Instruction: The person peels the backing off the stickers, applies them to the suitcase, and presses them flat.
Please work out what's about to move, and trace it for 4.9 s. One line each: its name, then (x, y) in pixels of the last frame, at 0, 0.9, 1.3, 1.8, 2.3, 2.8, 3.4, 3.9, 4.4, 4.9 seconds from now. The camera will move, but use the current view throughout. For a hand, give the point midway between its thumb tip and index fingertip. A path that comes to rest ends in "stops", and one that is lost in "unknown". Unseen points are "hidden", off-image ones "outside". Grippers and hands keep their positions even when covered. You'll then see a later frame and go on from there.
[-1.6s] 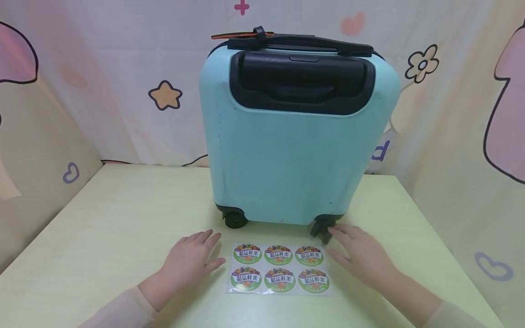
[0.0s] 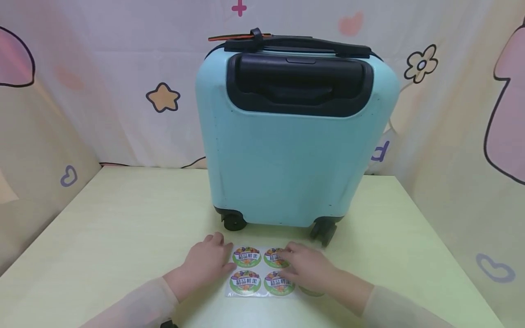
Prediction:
white sticker backing sheet: (278, 271) (279, 271) (281, 271) (285, 270) (285, 271) (289, 267) (289, 269) (286, 267) (283, 265) (281, 266)
oval fruit sticker: (246, 257) (250, 253) (252, 252) (255, 250) (255, 250) (257, 251) (257, 249) (257, 247) (260, 244) (266, 240)
left hand: (237, 250) (244, 246) (246, 252) (250, 250) (251, 248) (253, 250) (252, 249) (247, 249) (243, 252) (240, 252)
right hand: (280, 259) (280, 260) (279, 257) (258, 254) (253, 250) (253, 251) (257, 249) (261, 244) (269, 238) (277, 233)

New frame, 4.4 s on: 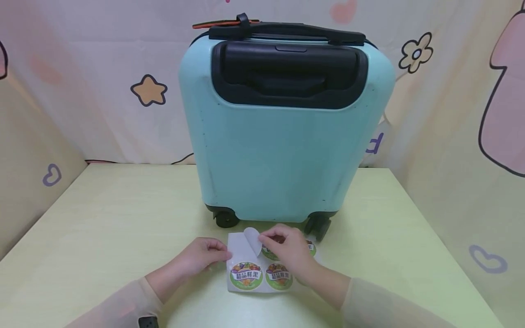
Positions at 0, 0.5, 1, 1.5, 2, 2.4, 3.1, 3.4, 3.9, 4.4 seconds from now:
oval fruit sticker: (253, 241) (259, 237) (261, 237) (260, 237) (258, 232) (260, 224) (255, 221) stops
left hand: (235, 249) (233, 249) (231, 250) (234, 235) (250, 230) (255, 227) (246, 221) (245, 222) (243, 220) (244, 217)
right hand: (262, 235) (270, 230) (273, 229) (271, 228) (268, 229) (263, 231) (274, 213) stops

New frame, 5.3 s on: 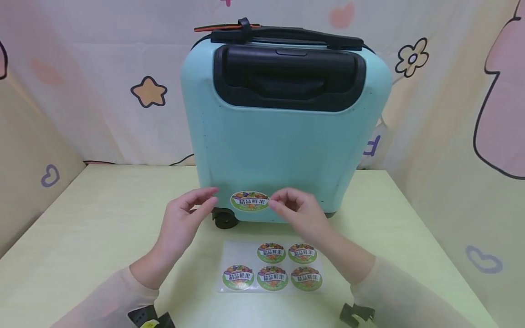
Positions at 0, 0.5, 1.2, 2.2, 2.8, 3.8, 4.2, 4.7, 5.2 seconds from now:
oval fruit sticker: (249, 201) (244, 180) (239, 161) (234, 143) (231, 139) (227, 132) stops
left hand: (223, 193) (205, 171) (207, 152) (208, 129) (209, 125) (207, 118) stops
right hand: (272, 201) (268, 184) (265, 167) (260, 151) (256, 148) (253, 143) stops

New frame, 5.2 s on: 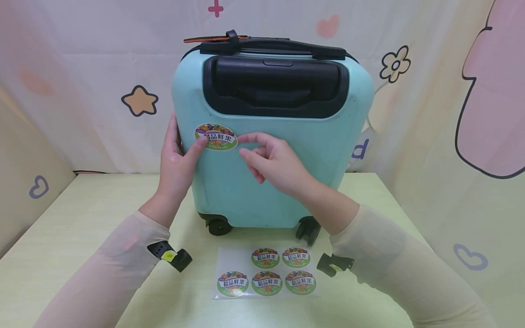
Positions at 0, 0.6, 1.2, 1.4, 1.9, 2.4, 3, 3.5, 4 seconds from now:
left hand: (201, 122) (193, 123) (198, 116) (198, 116) (194, 117) (193, 127) (209, 145) (214, 157) (215, 149)
right hand: (242, 149) (242, 149) (242, 149) (242, 149) (247, 150) (268, 125) (265, 131) unknown

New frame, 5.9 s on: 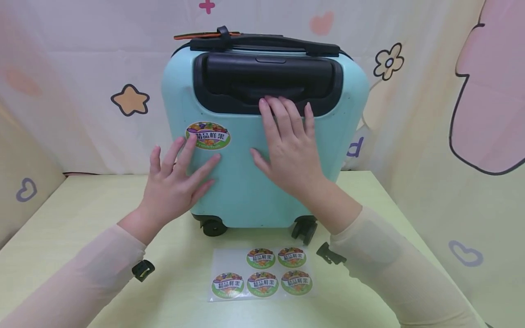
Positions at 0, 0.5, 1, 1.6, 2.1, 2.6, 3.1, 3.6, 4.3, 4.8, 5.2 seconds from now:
left hand: (220, 165) (220, 148) (224, 153) (229, 159) (229, 144) (235, 155) (231, 145) (236, 157) (196, 159) (201, 193) (215, 231)

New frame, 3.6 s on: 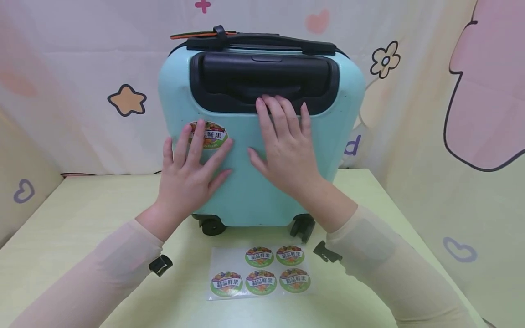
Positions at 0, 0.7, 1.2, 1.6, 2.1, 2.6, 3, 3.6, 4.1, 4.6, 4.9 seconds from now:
left hand: (234, 156) (194, 159) (200, 192) (213, 230) (214, 254) (213, 263) (207, 261) (215, 260) (217, 252) (227, 274) (227, 273)
right hand: (256, 130) (257, 130) (260, 156) (261, 207) (261, 242) (260, 263) (260, 272) (259, 277) (259, 277) (257, 277) (251, 270)

